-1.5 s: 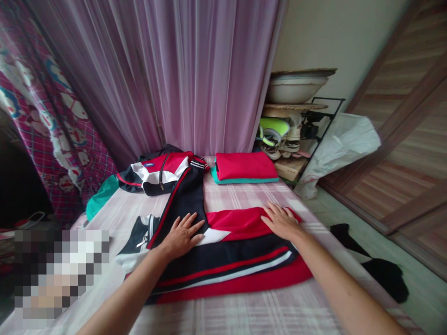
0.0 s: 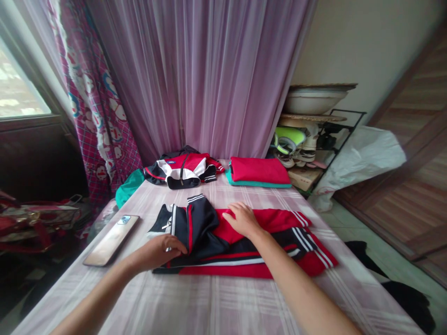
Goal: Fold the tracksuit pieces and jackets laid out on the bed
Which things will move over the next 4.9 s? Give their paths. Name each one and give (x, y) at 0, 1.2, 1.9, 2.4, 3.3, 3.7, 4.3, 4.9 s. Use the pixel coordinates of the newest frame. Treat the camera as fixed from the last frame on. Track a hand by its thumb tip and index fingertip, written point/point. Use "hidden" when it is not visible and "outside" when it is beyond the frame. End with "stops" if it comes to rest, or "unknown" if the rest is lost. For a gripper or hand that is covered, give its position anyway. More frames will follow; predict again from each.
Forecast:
left hand: (183, 252)/(188, 259) (182, 219)/(174, 219) (174, 219)/(170, 214) (204, 225)/(201, 213) unknown
right hand: (225, 214)/(225, 210) (304, 215)/(309, 222) (309, 221)/(311, 217) (251, 221)/(249, 211) (263, 216)/(260, 210) (295, 215)/(300, 222) unknown

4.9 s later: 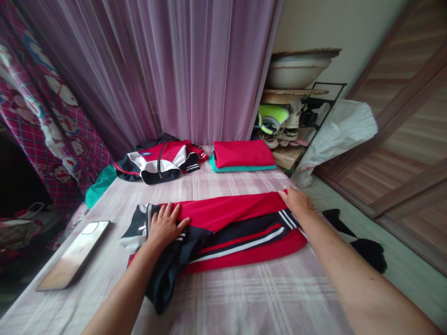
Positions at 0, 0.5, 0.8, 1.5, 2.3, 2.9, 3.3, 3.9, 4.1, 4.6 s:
left hand: (188, 218)/(179, 204) (189, 218)/(180, 204) (182, 214)/(182, 207) (161, 240)/(164, 241) (191, 210)/(192, 198) (171, 212)/(168, 213) (176, 212)/(175, 208) (212, 250)/(218, 233) (212, 249)/(217, 233) (225, 240)/(215, 215)
right hand: (282, 191)/(287, 191) (247, 204)/(248, 194) (237, 213)/(237, 202) (168, 252)/(168, 214) (222, 213)/(222, 209) (282, 193)/(280, 182) (279, 192)/(280, 183) (285, 198)/(291, 196) (290, 201)/(296, 196) (224, 218)/(223, 205)

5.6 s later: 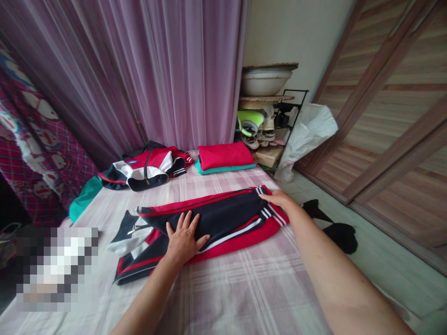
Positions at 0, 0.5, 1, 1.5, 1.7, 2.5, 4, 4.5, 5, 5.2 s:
red, navy and white track jacket: (208, 223) (205, 225) (181, 236) (182, 235) (186, 234) (202, 223) (202, 234) (200, 231) (192, 234) (194, 221)
left hand: (206, 234)/(199, 215) (208, 233)/(200, 215) (170, 238)/(172, 225) (143, 235)/(136, 224) (132, 235)/(117, 231) (181, 178)/(180, 166) (178, 297)/(183, 262) (175, 287)/(186, 264) (150, 223)/(156, 233) (168, 201)/(168, 203)

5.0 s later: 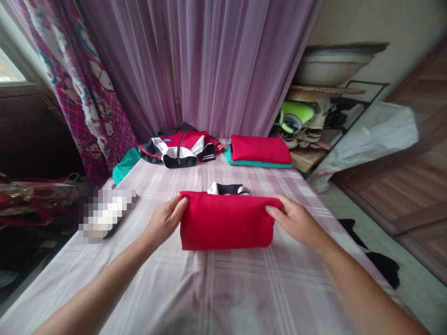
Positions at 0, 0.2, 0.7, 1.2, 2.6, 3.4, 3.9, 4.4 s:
red, navy and white track jacket: (226, 219) (223, 206) (223, 206) (223, 206) (223, 206) (257, 144) stops
left hand: (186, 198)/(188, 208) (199, 181)/(197, 183) (212, 186)/(209, 175) (214, 198)/(211, 188) (199, 201)/(199, 198) (245, 150)/(241, 140) (217, 175)/(217, 167) (212, 175)/(211, 169)
right hand: (265, 205)/(261, 201) (247, 185)/(250, 178) (238, 179)/(239, 167) (231, 195)/(231, 187) (249, 207)/(245, 204) (277, 147)/(277, 147) (254, 162)/(253, 150) (248, 155)/(247, 144)

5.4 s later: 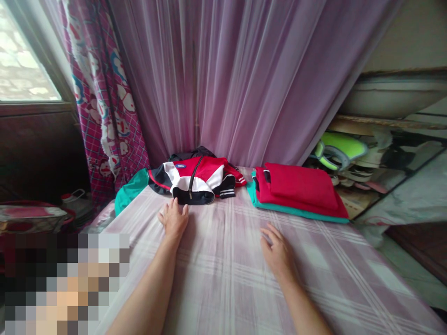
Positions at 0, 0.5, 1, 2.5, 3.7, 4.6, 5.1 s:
red zip jacket with blue badge: (193, 179) (197, 180) (204, 201) (274, 221) (237, 282) (241, 313) (247, 291)
left hand: (185, 206)/(178, 198) (180, 205)/(180, 205) (222, 253)/(224, 240) unknown
right hand: (263, 237)/(258, 231) (264, 235)/(257, 230) (253, 268)/(260, 240) (408, 234)/(394, 228) (312, 249)/(306, 235) (276, 243)/(275, 229) (349, 175)/(346, 167)

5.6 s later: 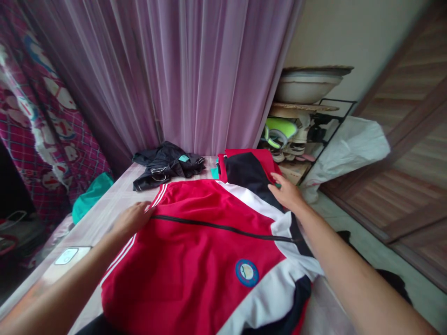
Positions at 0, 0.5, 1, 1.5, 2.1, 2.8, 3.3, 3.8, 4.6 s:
red zip jacket with blue badge: (210, 247) (211, 250) (223, 247) (224, 250) (206, 267) (214, 247) (207, 255) (201, 248) (202, 254)
left hand: (153, 207)/(151, 205) (139, 232)/(134, 234) (142, 239)/(131, 240) (158, 249)/(148, 249) (121, 278)/(116, 272) (138, 232)/(142, 235) (150, 235)/(152, 234) (135, 237)/(132, 218) (124, 255)/(120, 238)
right hand: (269, 185)/(270, 173) (281, 218)/(290, 222) (308, 213)/(310, 214) (291, 221)/(301, 220) (223, 200)/(231, 191) (253, 150)/(263, 141) (189, 188)/(187, 188) (152, 188)/(154, 185) (202, 192)/(204, 188)

